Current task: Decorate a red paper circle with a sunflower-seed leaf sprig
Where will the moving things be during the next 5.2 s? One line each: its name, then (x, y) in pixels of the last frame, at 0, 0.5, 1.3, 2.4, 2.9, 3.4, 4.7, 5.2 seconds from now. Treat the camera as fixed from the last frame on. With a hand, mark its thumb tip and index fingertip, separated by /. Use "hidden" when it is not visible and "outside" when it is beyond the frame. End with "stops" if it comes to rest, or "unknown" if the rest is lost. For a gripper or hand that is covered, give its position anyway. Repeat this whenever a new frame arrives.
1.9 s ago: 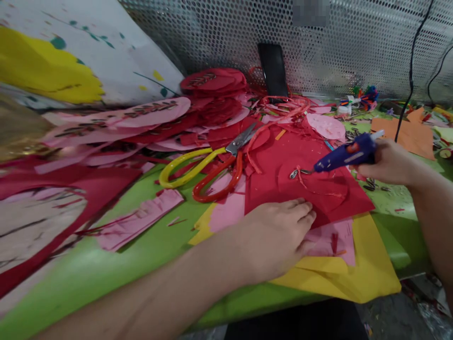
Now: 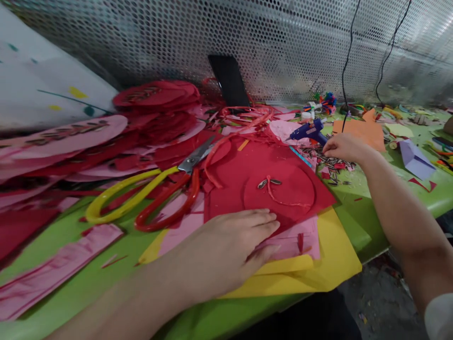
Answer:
striped sunflower seed: hidden (327, 156) (277, 191) (257, 197) (256, 196) hidden (265, 195) (265, 195)
left hand: (274, 242)/(279, 228) (274, 240)/(281, 229) (272, 196)/(276, 194) (256, 202)/(259, 205) (256, 203)/(259, 204) (254, 206)/(263, 205) (262, 211)/(261, 217) (274, 236)/(281, 234)
right hand: (327, 155)/(322, 156) (330, 156)/(326, 157) (278, 198)/(280, 191) (293, 183)/(286, 184) (294, 183)/(286, 185) (295, 182)/(286, 186) (340, 150)/(336, 152) (340, 158)/(337, 156)

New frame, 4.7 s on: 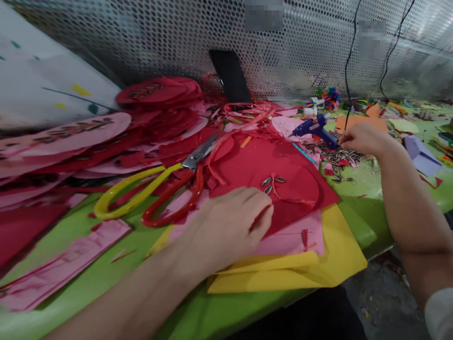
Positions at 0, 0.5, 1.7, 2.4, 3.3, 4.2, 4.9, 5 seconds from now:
striped sunflower seed: hidden (339, 152) (288, 179) (284, 175) (280, 181) (277, 188) stops
left hand: (266, 206)/(265, 213) (278, 231)/(285, 229) (281, 235)/(284, 233) (282, 237)/(285, 234) stops
right hand: (344, 146)/(339, 148) (343, 154)/(340, 153) (296, 180)/(289, 183) (291, 174)/(288, 176) (285, 182)/(280, 183) (285, 188)/(277, 193) (293, 190)/(278, 192) (294, 189)/(278, 192)

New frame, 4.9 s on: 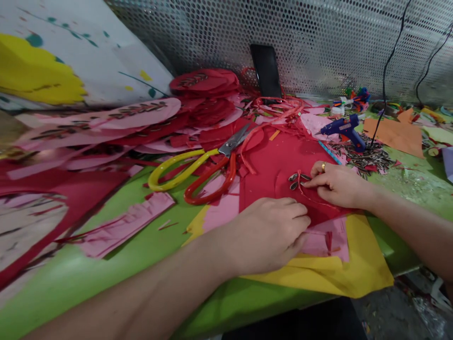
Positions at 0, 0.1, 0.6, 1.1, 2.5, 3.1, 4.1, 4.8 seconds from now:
blue hot glue gun: (343, 126) (343, 126) (343, 126) (343, 126) (343, 126) (343, 126) (344, 127) (346, 164)
striped sunflower seed: hidden hidden hidden hidden (354, 147) (312, 178) (308, 210) (307, 215)
left hand: (305, 233)/(303, 234) (306, 233)/(304, 233) (305, 219)/(307, 225) (284, 183)/(271, 197) (287, 187)/(286, 193) (306, 182)/(308, 181) (294, 212)/(295, 217) (284, 219)/(297, 217)
right hand: (316, 188)/(301, 188) (318, 187)/(301, 188) (336, 161)/(317, 162) (371, 130)/(366, 128) (360, 151)/(351, 150) (316, 185)/(317, 176) (349, 139)/(350, 131) (352, 176)/(340, 165)

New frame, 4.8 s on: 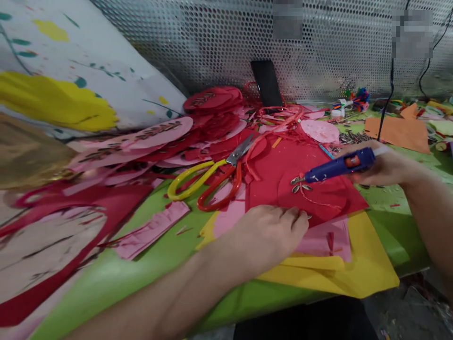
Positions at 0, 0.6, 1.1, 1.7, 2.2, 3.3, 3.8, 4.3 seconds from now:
blue hot glue gun: (343, 165) (335, 178) (334, 178) (333, 177) (333, 178) (335, 176) (342, 149) (346, 132)
striped sunflower seed: (309, 216) (311, 221) (312, 221) (312, 222) (312, 222) (312, 222) (303, 200) hidden
left hand: (286, 222)/(300, 219) (288, 227)/(302, 223) (291, 227)/(303, 224) (291, 227)/(303, 225) (291, 229)/(302, 227) (290, 227)/(302, 225) (283, 211)/(289, 212) (282, 196)/(281, 202)
right hand: (351, 176)/(339, 166) (345, 187)/(336, 183) stops

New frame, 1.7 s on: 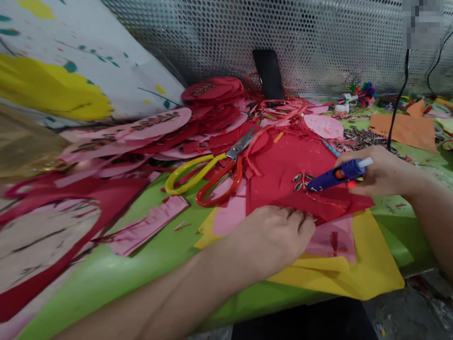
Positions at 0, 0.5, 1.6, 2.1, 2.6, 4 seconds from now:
blue hot glue gun: (338, 175) (338, 176) (340, 174) (347, 146) (351, 128) (350, 128)
striped sunflower seed: (315, 220) (315, 220) (315, 220) (306, 198) hidden (302, 194)
left hand: (294, 225)/(305, 223) (293, 227)/(304, 225) (292, 225)/(305, 223) (285, 208)/(291, 209) (285, 193)/(283, 198) (292, 202)/(294, 203)

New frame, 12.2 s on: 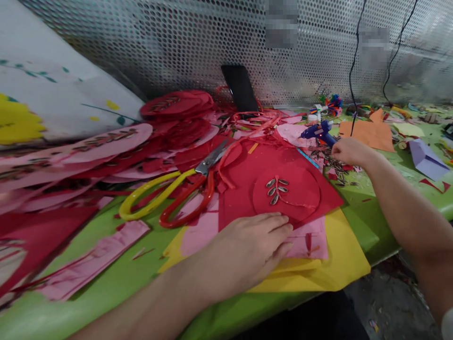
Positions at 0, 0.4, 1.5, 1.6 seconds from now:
right hand: (334, 155)/(331, 157) (323, 153)/(326, 155) (324, 153)/(318, 151) (327, 152)/(317, 150)

